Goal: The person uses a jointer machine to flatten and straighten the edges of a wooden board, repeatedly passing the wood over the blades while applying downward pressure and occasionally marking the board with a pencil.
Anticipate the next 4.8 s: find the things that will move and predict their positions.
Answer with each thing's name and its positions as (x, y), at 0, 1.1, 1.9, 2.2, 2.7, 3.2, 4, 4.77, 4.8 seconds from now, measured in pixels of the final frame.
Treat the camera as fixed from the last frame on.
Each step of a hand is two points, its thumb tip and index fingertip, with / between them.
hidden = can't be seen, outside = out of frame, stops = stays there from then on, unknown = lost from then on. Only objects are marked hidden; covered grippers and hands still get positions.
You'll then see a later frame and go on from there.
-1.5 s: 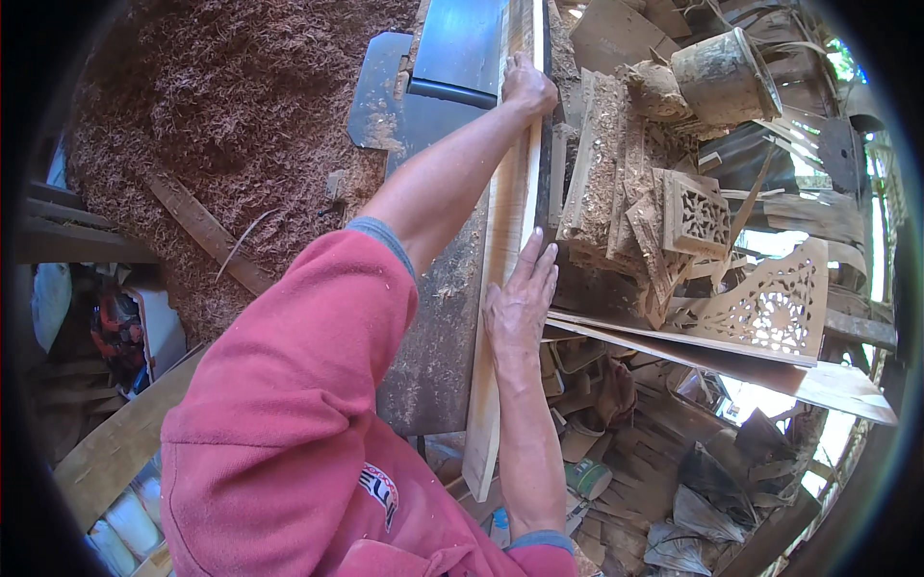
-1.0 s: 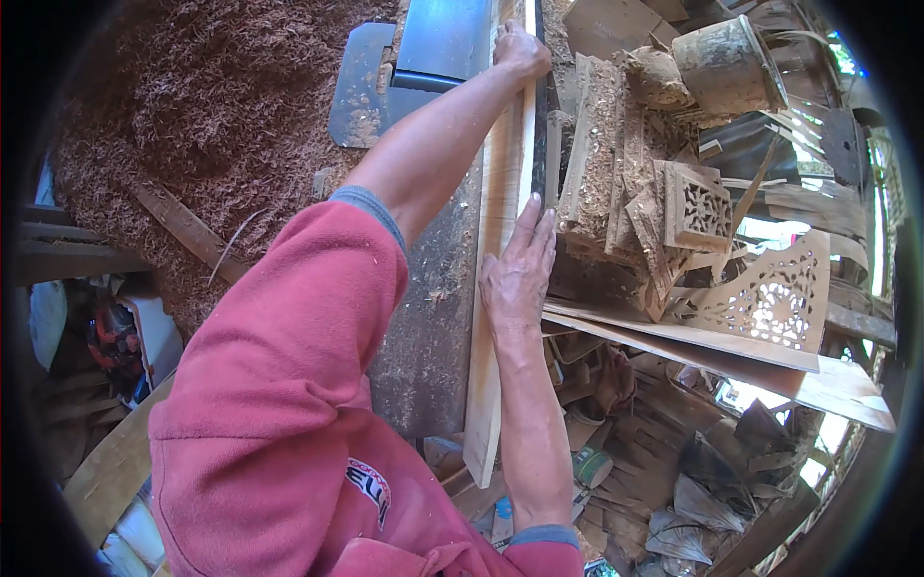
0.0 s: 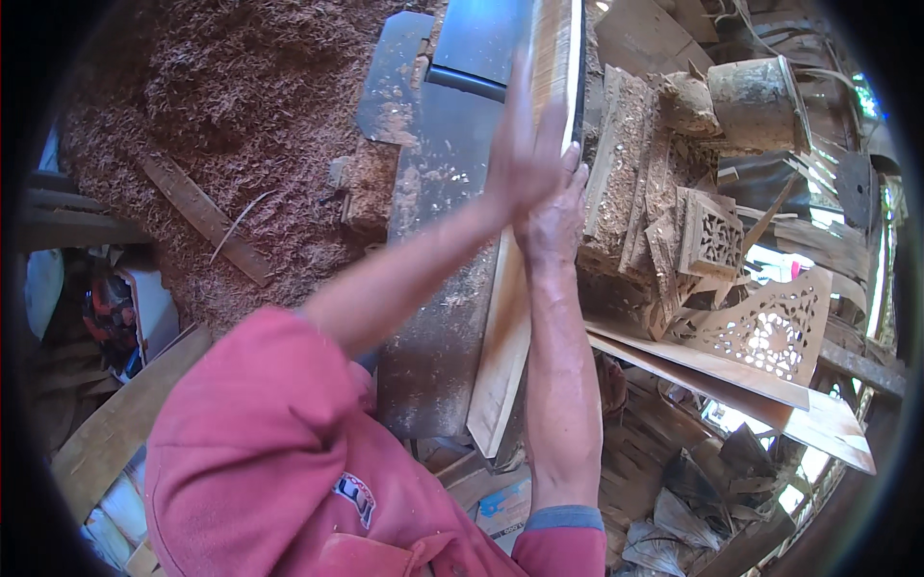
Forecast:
long pale wooden board: (550, 108) (549, 89) (545, 58) (541, 42) (539, 43) (552, 31) outside stops
right hand: (538, 187)/(580, 149) (541, 112)/(596, 67) (548, 79)/(594, 35) (548, 67)/(590, 26) (573, 145)/(611, 128) (519, 238)/(565, 203) (534, 94)/(575, 56) (546, 53)/(578, 19) (546, 50)/(578, 16)

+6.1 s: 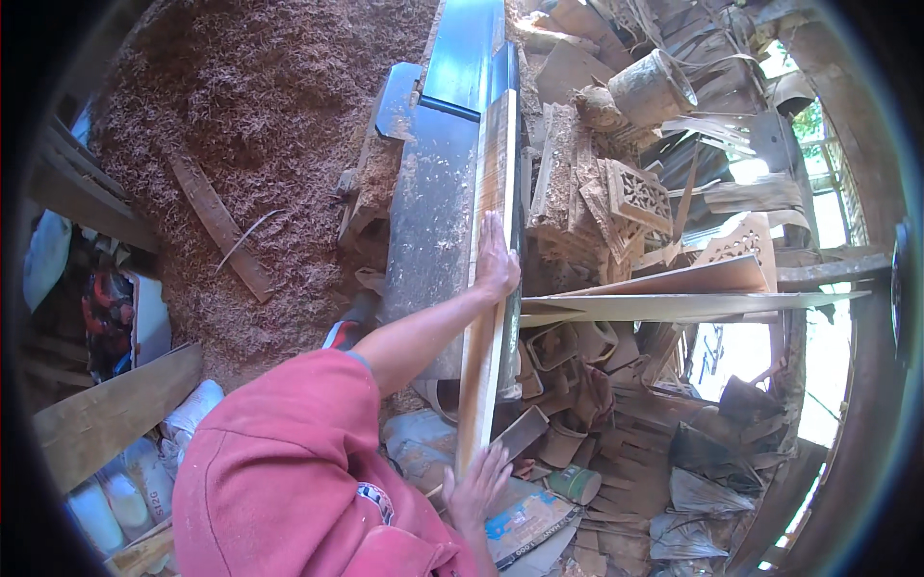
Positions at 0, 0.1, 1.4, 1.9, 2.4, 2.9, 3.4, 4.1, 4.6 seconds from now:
long pale wooden board: (488, 296) (490, 300) (493, 283) (496, 252) (495, 241) (495, 227) (494, 207) (496, 178) (499, 153)
right hand: (446, 473)/(488, 449) (450, 438)/(492, 410) (474, 372)/(504, 334) (476, 350)/(505, 308) (479, 326)/(508, 280) (483, 301)/(511, 254) (487, 272)/(513, 226) (493, 226)/(514, 185) (500, 201)/(514, 164)

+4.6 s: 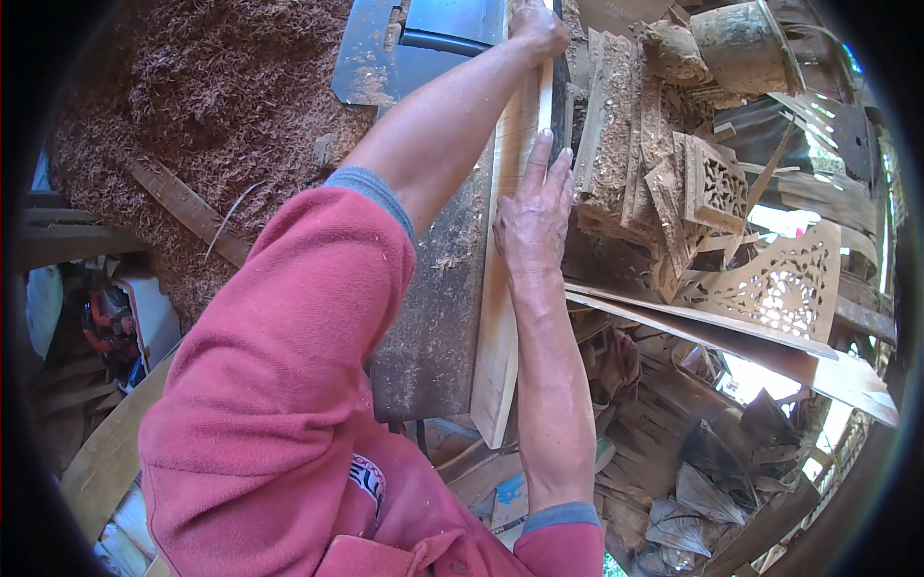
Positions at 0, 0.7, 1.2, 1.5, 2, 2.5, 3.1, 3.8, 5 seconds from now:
long pale wooden board: (525, 115) (527, 82) (528, 65) (524, 63) (520, 43) (515, 21) outside (523, 51) (518, 12)
right hand: (526, 189)/(549, 135) (532, 140)/(555, 89) (519, 111)/(550, 60) (527, 100)/(564, 46) (524, 71)/(560, 19) (526, 52)/(562, 1) (522, 29)/outside (517, 290)/(543, 255) (531, 203)/(539, 187)

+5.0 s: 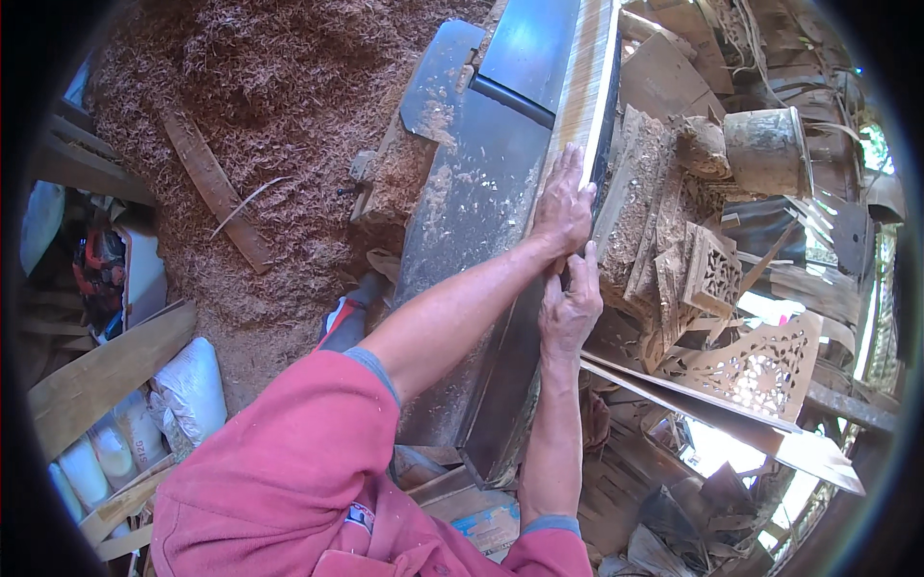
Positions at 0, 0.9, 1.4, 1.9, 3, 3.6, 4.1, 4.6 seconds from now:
long pale wooden board: (585, 89) (590, 74) (591, 91) (583, 116) outside (865, 142) (726, 35) (716, 276)
left hand: (591, 187)/(574, 147) (609, 119)/(586, 90) (607, 77)/(591, 53) (614, 68)/(607, 56) outside outside/(699, 18) outside (593, 97)/(653, 42)
right hand: (555, 267)/(566, 254) (577, 188)/(588, 177) (584, 135)/(592, 130) (591, 114)/(599, 112) (697, 120)/(711, 100) (841, 480)/(848, 405) unknown

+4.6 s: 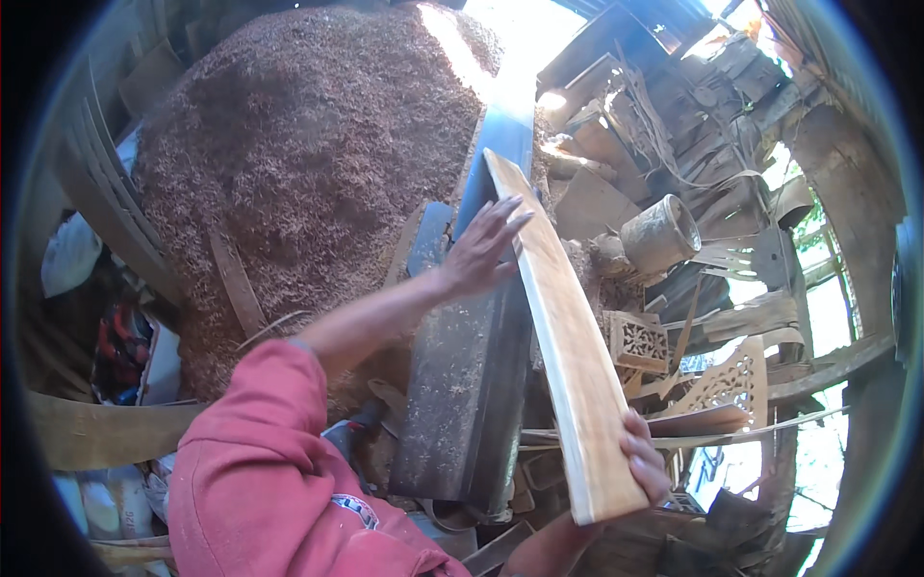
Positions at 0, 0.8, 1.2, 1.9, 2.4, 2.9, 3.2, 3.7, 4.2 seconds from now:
long pale wooden board: (554, 303) (706, 490) outside (485, 515) (482, 487) (487, 455) (491, 443) (493, 430) (497, 411)
left hand: (510, 247)/(530, 214) (622, 437)/(629, 419) (761, 542)/(746, 526) (508, 486)/(487, 450) (514, 449)/(491, 413) (519, 402)/(498, 367) (521, 390)/(498, 355) (524, 375)/(500, 341) (526, 359)/(503, 326)
right hand: (600, 454)/(641, 461) outside/(618, 535) outside/(565, 568) outside (464, 559)/(490, 549) (469, 526)/(505, 505) (471, 517)/(506, 492) (473, 505)/(510, 478) (477, 490)/(511, 462)

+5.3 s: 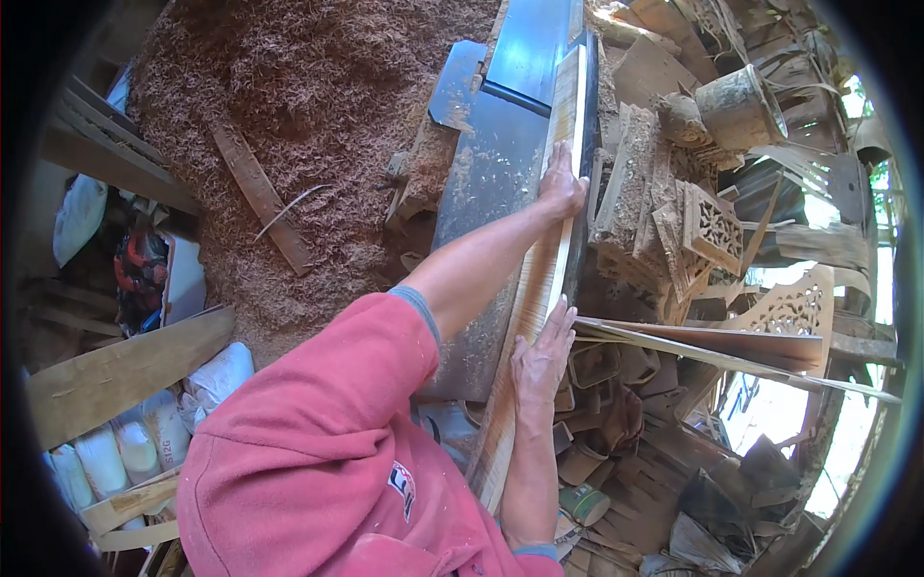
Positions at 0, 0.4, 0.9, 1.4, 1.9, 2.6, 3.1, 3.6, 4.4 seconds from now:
long pale wooden board: (547, 248) (550, 231) (553, 213) (556, 200) (560, 179) (566, 157) (568, 140) (571, 124) (575, 119)
left hand: (587, 180)/(559, 143) (589, 164)/(561, 127) (592, 144)/(565, 109) (593, 125)/(563, 93) (593, 104)/(570, 81) (598, 82)/(586, 69) (600, 69)/(584, 55) (605, 60)/(586, 45) (563, 139)/(568, 147)
right hand: (522, 340)/(566, 302) (528, 319)/(572, 280) (535, 293)/(578, 251) (541, 266)/(583, 223) (547, 236)/(588, 195) (556, 197)/(594, 159) (561, 177)/(596, 138) (566, 153)/(599, 120) (570, 148)/(603, 125)

